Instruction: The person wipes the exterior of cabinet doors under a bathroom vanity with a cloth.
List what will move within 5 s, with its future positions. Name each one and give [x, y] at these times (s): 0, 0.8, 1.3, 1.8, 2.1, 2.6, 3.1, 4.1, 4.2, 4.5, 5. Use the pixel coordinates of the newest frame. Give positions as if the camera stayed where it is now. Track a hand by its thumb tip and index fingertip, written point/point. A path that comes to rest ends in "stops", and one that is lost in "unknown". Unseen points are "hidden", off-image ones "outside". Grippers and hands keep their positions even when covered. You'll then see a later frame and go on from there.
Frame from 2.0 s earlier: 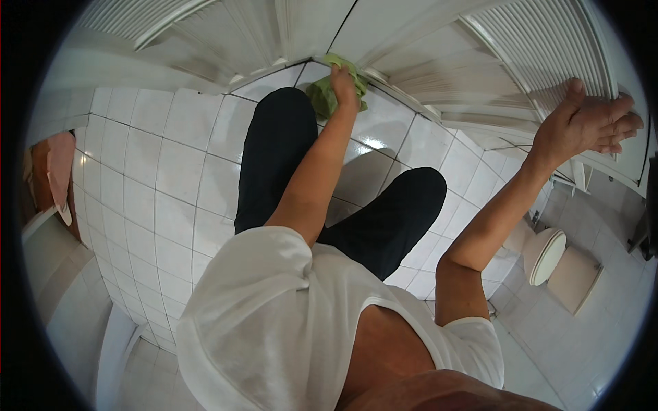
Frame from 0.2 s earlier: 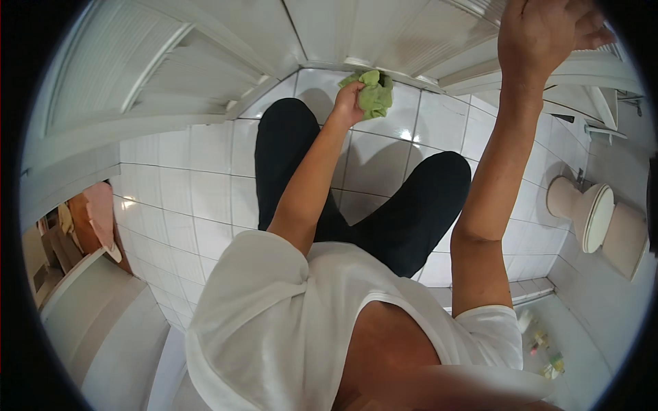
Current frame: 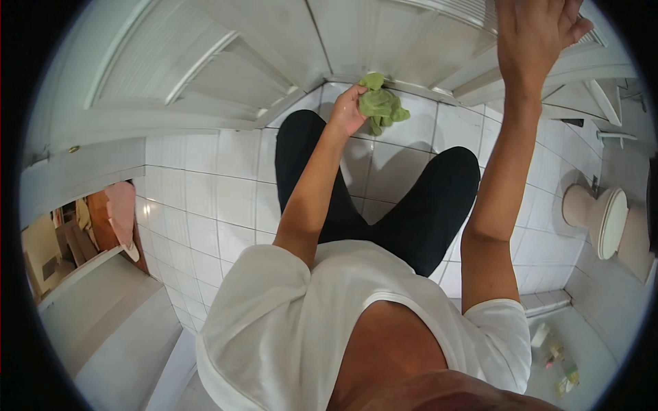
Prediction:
green cleaning cloth: [379, 105] outside [279, 37] [81, 77] outside [106, 93] [133, 42] [191, 14] [180, 27] outside [171, 54]

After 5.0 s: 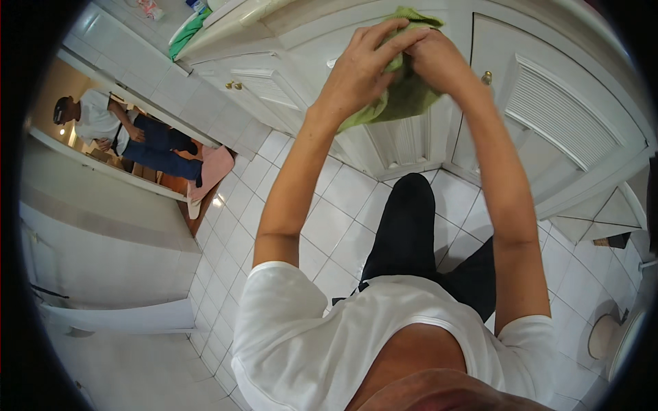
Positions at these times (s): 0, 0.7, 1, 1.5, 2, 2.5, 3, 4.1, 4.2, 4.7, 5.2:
green cleaning cloth: [404, 80] [411, 75] [395, 80] [430, 83] [327, 100] [451, 101] [445, 100] [428, 125] [428, 100] [433, 172] [430, 170]
left hand: [397, 58]/[412, 29] [387, 61]/[400, 46] [371, 63]/[374, 50] [405, 50]/[406, 50] [305, 78]/[307, 71] [430, 70]/[434, 64] [397, 50]/[401, 42] [391, 40]/[391, 30] [378, 34]/[380, 28] [389, 24]/[390, 24] [387, 23]/[388, 23]
right hand: [410, 52]/[400, 45] [434, 62]/[418, 32] [404, 56]/[391, 44] [433, 54]/[420, 40] [336, 73]/[334, 70] [433, 94]/[440, 67] [403, 62]/[414, 35] [422, 109]/[438, 93] [408, 79]/[427, 62] [432, 160]/[445, 151] [444, 160]/[445, 160]

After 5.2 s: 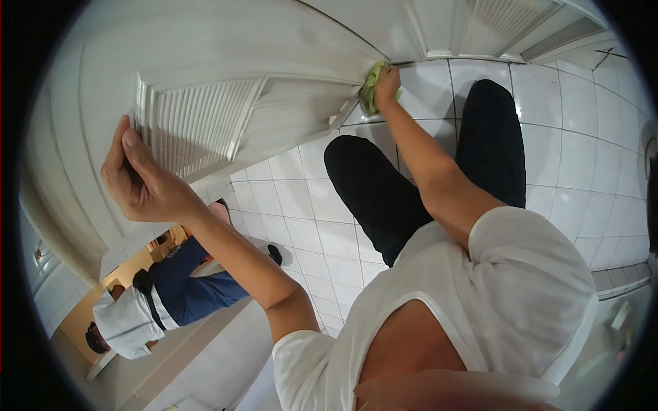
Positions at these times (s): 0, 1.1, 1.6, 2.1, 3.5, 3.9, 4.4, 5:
green cleaning cloth: [373, 88] [330, 96] [296, 118] [341, 117] [392, 112] [381, 135] [239, 252] [259, 163]
left hand: [127, 133]/[129, 125] [129, 135]/[131, 128] [131, 137]/[135, 130] [131, 136]/[134, 129] [161, 142]/[152, 134] [381, 137]/[341, 94] [210, 251]/[191, 242] [273, 147]/[258, 135]
right hand: [379, 67]/[381, 65] [283, 109]/[275, 96] [290, 100]/[287, 95] [345, 103]/[341, 92] [393, 96]/[372, 85] [385, 106]/[342, 83] [153, 162]/[105, 159] [162, 108]/[130, 123]

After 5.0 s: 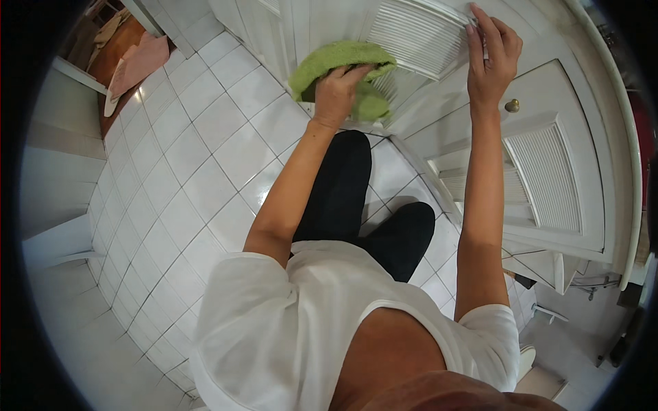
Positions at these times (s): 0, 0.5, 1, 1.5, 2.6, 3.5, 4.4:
green cleaning cloth: [342, 70] [354, 75] [353, 75] [393, 69] [327, 98] [285, 80] [282, 78]
left hand: [364, 81]/[379, 67] [359, 79]/[383, 63] [358, 82]/[381, 63] [392, 80]/[408, 61] [358, 100]/[349, 87] [320, 62]/[313, 54] [325, 74]/[319, 64]
right hand: [474, 31]/[478, 11] [473, 31]/[476, 21] [475, 34]/[478, 24] [474, 31]/[469, 16] [482, 34]/[475, 20] [487, 37]/[479, 20] [486, 39]/[477, 20]

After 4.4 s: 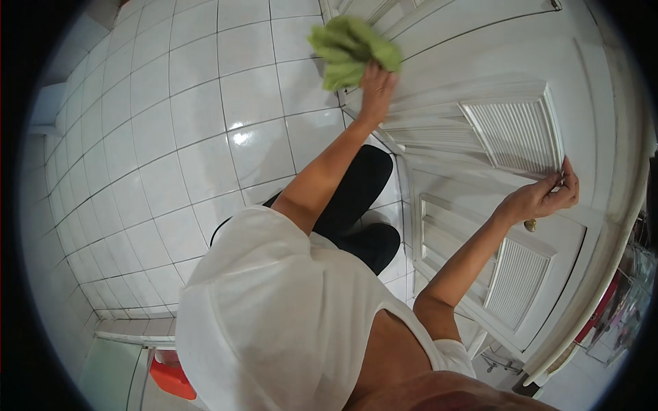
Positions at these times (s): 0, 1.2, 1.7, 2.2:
green cleaning cloth: [351, 50] [374, 137] [369, 129] [373, 130]
left hand: [395, 76]/[395, 62] [378, 130]/[376, 134] [372, 137]/[373, 129] [368, 137]/[370, 127]

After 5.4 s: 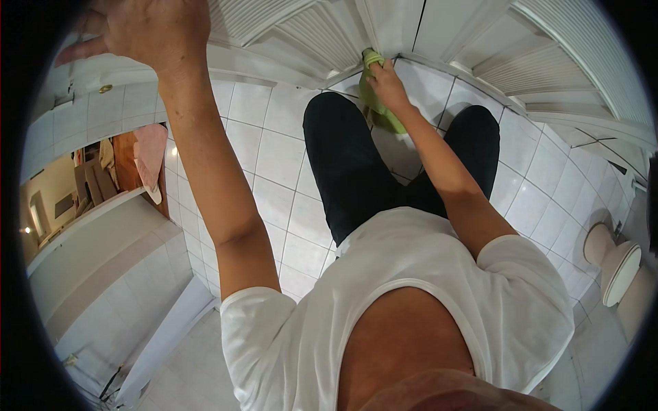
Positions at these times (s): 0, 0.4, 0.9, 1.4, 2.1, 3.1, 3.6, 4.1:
green cleaning cloth: [376, 95] [379, 95] [378, 94] [378, 93] [377, 92] [360, 81] [338, 96] [338, 93]
right hand: [367, 79]/[371, 66] [379, 67]/[371, 60] [379, 71]/[371, 64] [375, 77]/[369, 67] [376, 74]/[368, 63] [358, 67]/[367, 54] [333, 94]/[329, 87] [344, 86]/[335, 82]

